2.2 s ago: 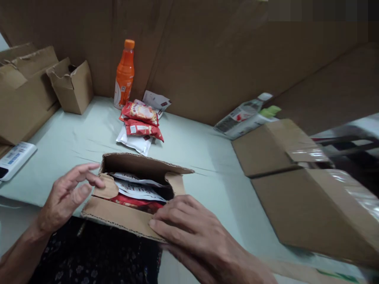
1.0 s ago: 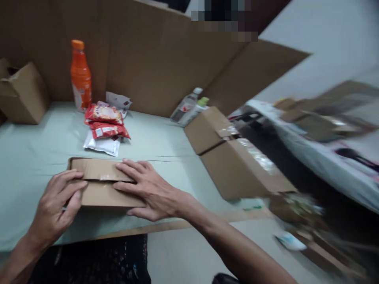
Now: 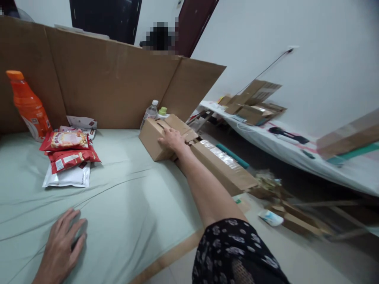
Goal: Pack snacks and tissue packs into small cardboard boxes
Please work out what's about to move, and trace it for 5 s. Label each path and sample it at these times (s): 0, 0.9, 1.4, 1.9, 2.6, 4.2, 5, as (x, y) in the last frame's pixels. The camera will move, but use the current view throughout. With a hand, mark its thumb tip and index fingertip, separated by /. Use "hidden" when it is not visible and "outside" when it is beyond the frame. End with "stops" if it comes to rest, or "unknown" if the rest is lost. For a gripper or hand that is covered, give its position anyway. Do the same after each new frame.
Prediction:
small taped cardboard box: (163, 137) (157, 143) stops
small cardboard box: outside outside outside outside (36, 264) outside hidden
red snack bag with yellow picture: (66, 140) (66, 140) (66, 140) (66, 140) (63, 149) (53, 260) (75, 252)
left hand: (80, 232)/(86, 223) outside outside outside outside outside unknown
right hand: (159, 138)/(163, 132) (92, 253)/(78, 236) (92, 250)/(79, 232) (89, 250)/(80, 233) (79, 158)/(74, 153) (56, 257)/(43, 272) (70, 146)/(70, 139)

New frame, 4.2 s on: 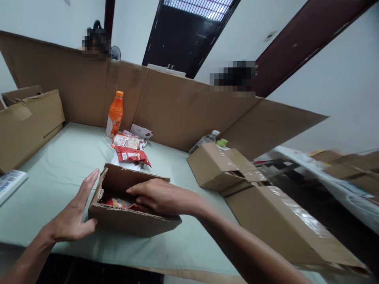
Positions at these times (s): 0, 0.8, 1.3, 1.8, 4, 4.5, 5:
small cardboard box: (133, 204) hidden hidden (139, 189) hidden (138, 190) (140, 193)
red snack bag with yellow picture: (123, 204) (133, 211) stops
white Super Meal pouch: (142, 132) (142, 132) (142, 132) (187, 133) (134, 198) stops
white Super Meal pouch: (127, 167) (127, 167) (127, 167) (127, 167) (127, 167) (122, 160) (195, 131)
right hand: (137, 199)/(128, 203) (130, 140)/(131, 135) (146, 134)/(148, 133) (190, 154)/(188, 154) (128, 173)/(127, 167) (128, 169)/(126, 169) (187, 150)/(180, 149)

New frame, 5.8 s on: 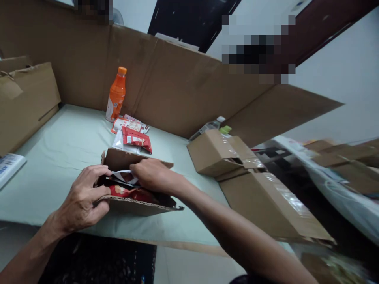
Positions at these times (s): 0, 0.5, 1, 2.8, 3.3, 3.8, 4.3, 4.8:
small cardboard box: (137, 185) (136, 178) (161, 179) hidden (241, 193) stops
small cardboard box: hidden hidden hidden outside outside (135, 182) (141, 182) (143, 186)
red snack bag with white label: (137, 140) (137, 140) (137, 140) (137, 140) (137, 140) (137, 140) (137, 135) (226, 130)
white Super Meal pouch: (126, 177) (130, 175) (137, 177) hidden hidden hidden hidden hidden
left hand: (102, 194)/(112, 197) (102, 193)/(115, 187) (108, 185)/(117, 169) (66, 153)/(59, 136) outside (98, 186)/(104, 180) (102, 193)/(107, 185) (103, 196)/(111, 194)
right hand: (141, 178)/(139, 181) (144, 175)/(130, 171) (172, 169)/(160, 166) unknown

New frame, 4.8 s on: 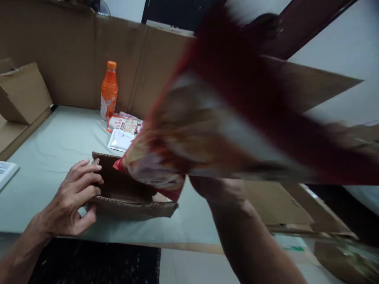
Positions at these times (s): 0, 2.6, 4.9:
small cardboard box: (131, 191) (132, 194) (132, 204)
red snack bag with white label: (216, 126) (128, 205) (128, 205)
white Super Meal pouch: (121, 140) (132, 138) (114, 192)
pink and red snack pouch: (128, 116) (128, 116) (157, 157)
left hand: (92, 203)/(100, 201) (97, 215)/(106, 220) (99, 211)/(116, 213)
right hand: (175, 154)/(163, 141) (135, 143)/(138, 148) (144, 161)/(141, 158)

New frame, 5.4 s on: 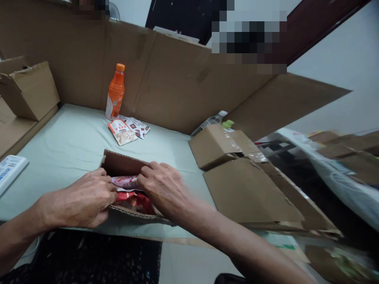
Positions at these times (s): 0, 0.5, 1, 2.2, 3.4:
small cardboard box: (135, 188) (137, 192) (134, 192) (198, 140) (198, 143)
left hand: (107, 206)/(113, 209) (99, 201)/(120, 188) (102, 181)/(108, 162) (121, 181)/(124, 172) unknown
right hand: (142, 184)/(143, 188) (145, 184)/(141, 187) (152, 184)/(145, 186) (198, 142)/(211, 138) (160, 174)/(159, 169)

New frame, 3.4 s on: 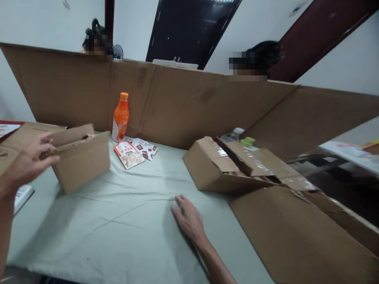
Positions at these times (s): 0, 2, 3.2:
small cardboard box: hidden (154, 220) (144, 245)
white snack pouch with orange border: (129, 155) (173, 192) (282, 179)
right hand: (174, 203)/(172, 196) (173, 201)/(175, 196) (264, 198)/(284, 186)

